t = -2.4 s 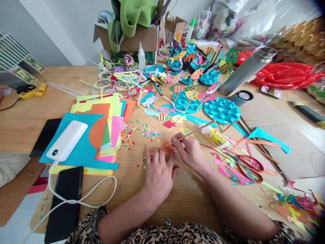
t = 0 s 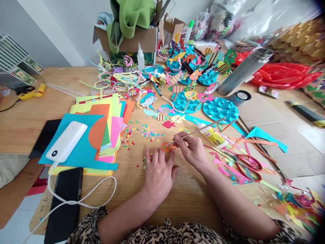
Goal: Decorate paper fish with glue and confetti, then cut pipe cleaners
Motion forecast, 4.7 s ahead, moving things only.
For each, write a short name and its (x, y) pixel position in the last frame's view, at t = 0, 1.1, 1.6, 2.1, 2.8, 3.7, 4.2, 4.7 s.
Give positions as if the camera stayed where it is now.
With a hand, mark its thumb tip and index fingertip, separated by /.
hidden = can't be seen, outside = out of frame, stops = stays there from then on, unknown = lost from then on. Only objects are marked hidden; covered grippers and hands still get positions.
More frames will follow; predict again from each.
thin wooden stick: (197, 131) (196, 138) (196, 139) (196, 139) (197, 139) (197, 139) (200, 138) (202, 139)
right hand: (175, 136)/(175, 146) (179, 140)/(178, 148) (178, 142)/(177, 148) (177, 142)/(176, 147) (178, 141)/(177, 148) (178, 141)/(177, 147) (180, 140)/(179, 147) (181, 140)/(180, 147)

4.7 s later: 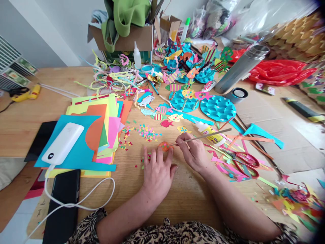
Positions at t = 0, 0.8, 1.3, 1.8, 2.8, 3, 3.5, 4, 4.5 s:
thin wooden stick: (200, 138) (192, 142) (195, 140) (200, 139) (182, 119) (173, 114) (171, 117) (167, 121) (171, 120)
right hand: (179, 139)/(178, 146) (176, 143)/(175, 148) (176, 141)/(175, 146) (178, 140)/(177, 146) (162, 125)/(162, 131) (157, 120)/(160, 127) (155, 123)/(156, 126) stops

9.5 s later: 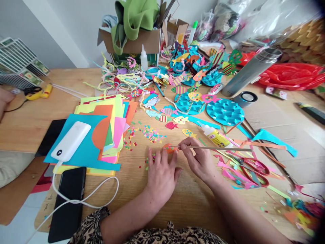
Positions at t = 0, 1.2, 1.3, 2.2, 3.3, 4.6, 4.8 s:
thin wooden stick: (209, 148) (181, 124) (181, 124) (182, 127) (183, 127) (159, 112) (171, 112)
left hand: (180, 168)/(176, 150) (181, 168)/(170, 150) (181, 167)/(172, 149) (150, 139)/(150, 140) (146, 140)/(149, 142) (150, 150)/(157, 146) (151, 151)/(159, 148)
right hand: (183, 145)/(182, 150) (164, 127)/(164, 134) (164, 126)/(165, 134) (161, 132)/(162, 140) (163, 134)/(162, 140) (148, 119)/(149, 126) (156, 119)/(156, 125)

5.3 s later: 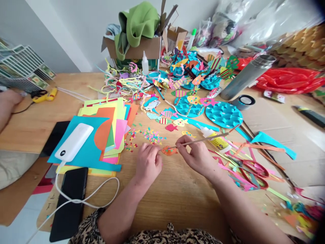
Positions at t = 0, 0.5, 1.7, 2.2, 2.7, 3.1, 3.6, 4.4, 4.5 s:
thin wooden stick: (197, 141) (195, 143) (192, 146) stops
left hand: (154, 154)/(163, 152) (157, 155)/(166, 155) (159, 157)/(169, 155) stops

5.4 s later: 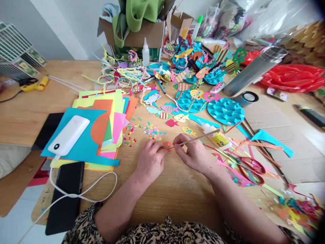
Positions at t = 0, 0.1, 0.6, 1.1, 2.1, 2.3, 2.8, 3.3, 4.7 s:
thin wooden stick: (193, 139) (193, 139) (197, 136) (194, 137) (194, 137) (193, 137) (200, 134) (204, 133) (172, 128)
left hand: (160, 153)/(170, 151) (160, 153)/(170, 152) (159, 154)/(169, 152) (163, 156)/(170, 152) (165, 158)/(172, 154) (164, 158)/(171, 153) (165, 158)/(171, 153) (165, 158)/(170, 155) (166, 157)/(167, 159)
right hand: (176, 146)/(175, 147) (177, 145)/(175, 148) (177, 143)/(176, 147) (177, 143)/(176, 147) (177, 143)/(176, 148) (176, 144)/(175, 148) (178, 141)/(177, 146) (179, 135)/(177, 141) (157, 135)/(158, 142)

